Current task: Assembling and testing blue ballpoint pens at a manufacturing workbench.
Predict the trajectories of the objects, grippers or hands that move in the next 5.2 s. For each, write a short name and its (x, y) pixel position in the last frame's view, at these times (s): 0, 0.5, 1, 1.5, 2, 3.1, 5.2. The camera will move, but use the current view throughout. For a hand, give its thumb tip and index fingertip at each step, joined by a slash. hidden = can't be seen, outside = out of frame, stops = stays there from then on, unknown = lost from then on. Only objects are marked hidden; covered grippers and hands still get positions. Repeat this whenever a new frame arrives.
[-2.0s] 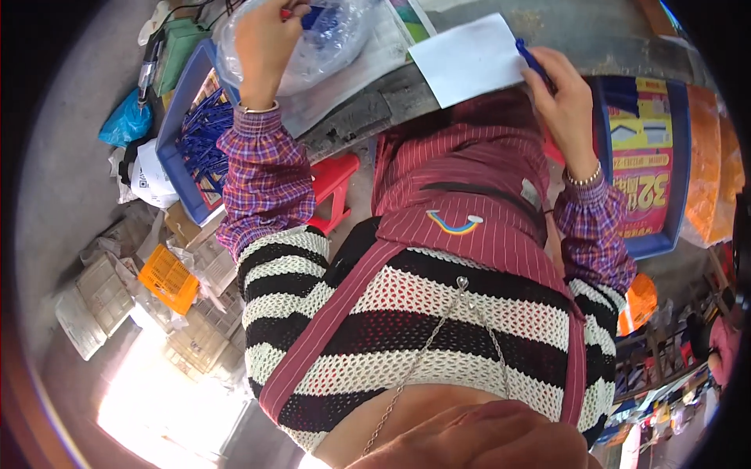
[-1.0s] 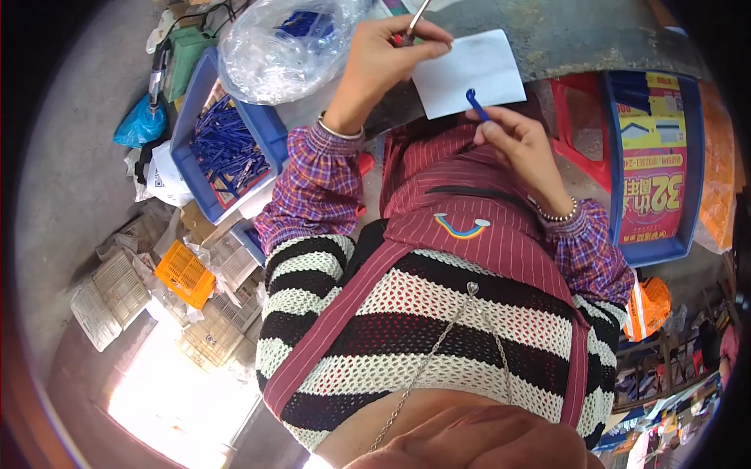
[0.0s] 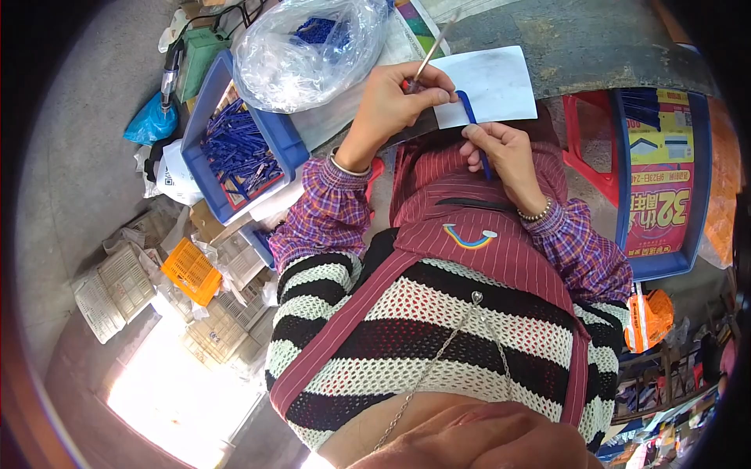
red-handled screwdriver: (422, 67) (442, 77) (453, 92) (460, 98) (463, 102) (343, 193) (386, 82)
blue ballpoint pen: (476, 131) (472, 132) (470, 134) (469, 135) (469, 134) (469, 124) (643, 120)
left hand: (446, 97)/(447, 90) (451, 106)/(449, 95) (450, 111)/(450, 99) (449, 111)/(450, 98) (451, 112)/(455, 101) (450, 146)/(453, 146) (423, 85)/(425, 73)
right hand: (469, 131)/(463, 134) (463, 130)/(459, 136) (461, 130)/(457, 137) (460, 131)/(457, 138) (461, 130)/(458, 138) (466, 127)/(461, 135) (644, 126)/(656, 121)

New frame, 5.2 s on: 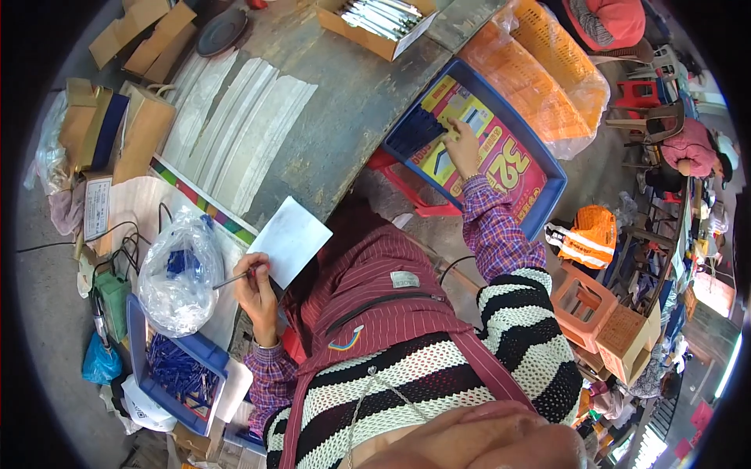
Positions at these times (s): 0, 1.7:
red-handled screwdriver: (238, 277) (252, 296)
left hand: (260, 263)/(257, 254) (268, 286)/(268, 280)
right hand: (443, 137)/(449, 122) (427, 438)/(337, 427)

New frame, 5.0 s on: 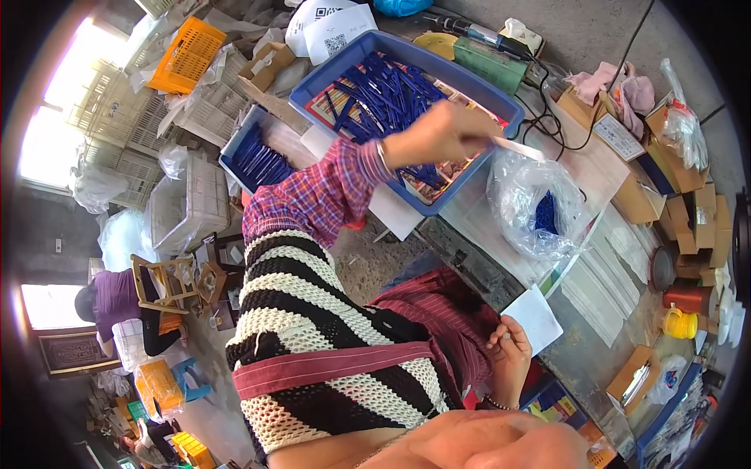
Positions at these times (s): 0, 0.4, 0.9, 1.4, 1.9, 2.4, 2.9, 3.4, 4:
red-handled screwdriver: (493, 141) (504, 352) (564, 220) (549, 212) (557, 209) (567, 203) (566, 199) (559, 261) (536, 289)
blue ballpoint pen: hidden (526, 330) (518, 341) (516, 333) (506, 342) (511, 342) (509, 341) (501, 339) (499, 339)
left hand: (482, 151)/(500, 147) (499, 342)/(508, 336) (541, 217)/(547, 214) (538, 213)/(543, 211) (547, 208)/(557, 213) (557, 218)/(562, 215) (568, 226)/(572, 221) (551, 292)/(553, 286) (521, 315)/(522, 311)
right hand: (507, 332)/(503, 318) (537, 330)/(530, 319) (532, 341)/(525, 330) (518, 340)/(510, 325) (513, 340)/(504, 326) (514, 344)/(508, 327) (513, 345)/(505, 327) (498, 340)/(498, 326) (503, 339)/(494, 327)

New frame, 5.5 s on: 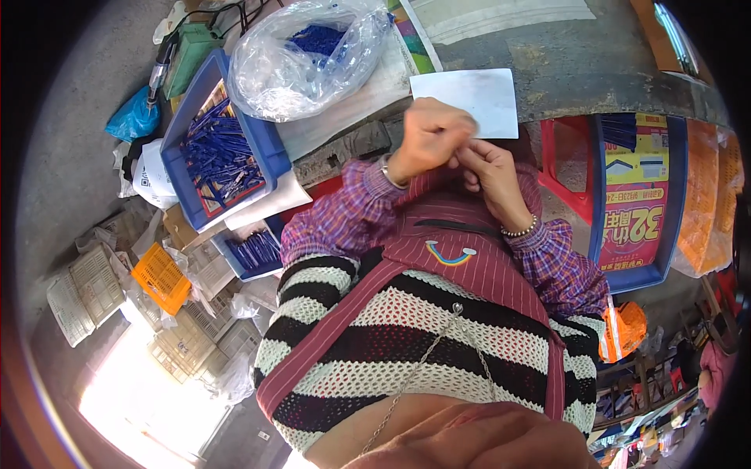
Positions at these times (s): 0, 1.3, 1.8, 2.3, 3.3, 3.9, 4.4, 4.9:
red-handled screwdriver: (444, 131) (423, 130) (385, 133) (399, 143) (403, 140) (417, 128) (443, 137) (405, 94)
blue ballpoint pen: (465, 152) (463, 145) (469, 140) (468, 141) (464, 136) (455, 143) (467, 148) (469, 152)
left hand: (464, 131)/(457, 150) (450, 140)/(454, 130) (365, 155)/(375, 131) (379, 162)/(390, 143) (380, 161)/(394, 140) (434, 135)/(439, 128) (452, 134)/(454, 127) (430, 119)/(429, 107)
right hand: (461, 154)/(451, 152) (459, 149)/(451, 152) (476, 143)/(461, 147) (474, 145)/(461, 147) (463, 143)/(453, 144) (459, 144)/(449, 145) (457, 151)/(448, 153) (478, 156)/(457, 161)

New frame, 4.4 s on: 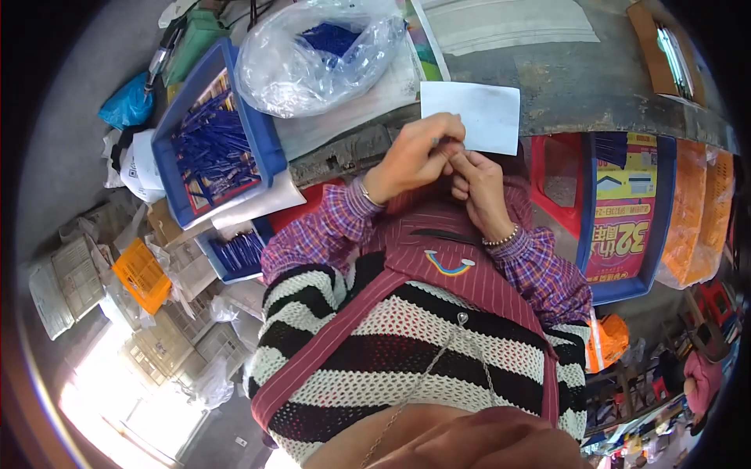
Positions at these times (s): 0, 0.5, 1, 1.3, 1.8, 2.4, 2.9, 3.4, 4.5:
red-handled screwdriver: (444, 140) (411, 93) (432, 131) (438, 110) (445, 121) (331, 124) (222, 83) (227, 89) (459, 218)
blue ballpoint pen: (465, 152) (468, 156) (473, 170) (610, 187) (604, 162) hidden hidden hidden hidden
left hand: (452, 137)/(456, 131) (433, 120)/(433, 108) (443, 138)/(446, 128) (452, 139)/(460, 129) (457, 145)/(462, 139) (353, 129)/(358, 118) (225, 97)/(221, 75) (225, 106)/(223, 92) (445, 195)/(465, 191)
right hand: (454, 154)/(444, 156) (477, 160)/(455, 164) (476, 164)/(453, 163) (605, 185)/(601, 176) (606, 167)/(603, 163) (623, 169)/(617, 167) (628, 143)/(624, 137) (622, 138)/(618, 127) (478, 147)/(456, 146)

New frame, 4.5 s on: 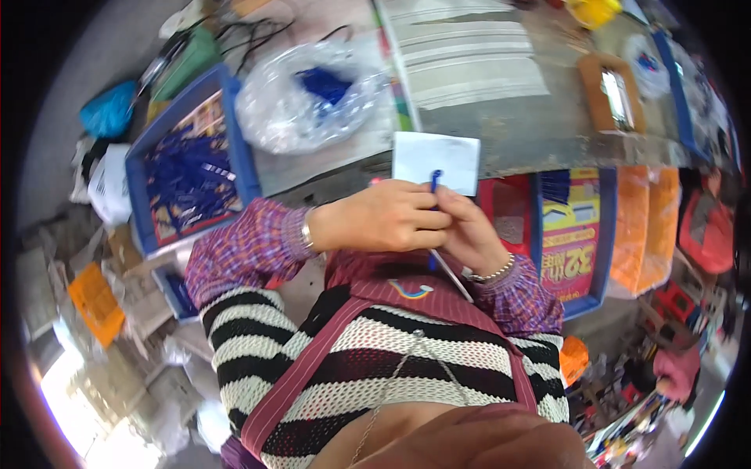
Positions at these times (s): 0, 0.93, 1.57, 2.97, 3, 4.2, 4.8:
red-handled screwdriver: (432, 252) (327, 68) (313, 65) (424, 177) (424, 177) (399, 161) (326, 141)
blue ballpoint pen: (433, 216) (438, 216) (435, 204) (426, 202) (426, 202) (431, 205) (502, 208)
left hand: (419, 233)/(437, 228) (336, 80)/(337, 74) (334, 85)/(341, 76) (415, 184)/(420, 179) (416, 185)/(420, 180) (424, 162)/(421, 175) (353, 156)/(354, 147)
right hand: (444, 192)/(425, 193) (433, 210)/(424, 200) (430, 197)/(421, 198) (421, 197)/(413, 201) (421, 197)/(414, 201) (424, 198)/(420, 205) (500, 204)/(495, 199)

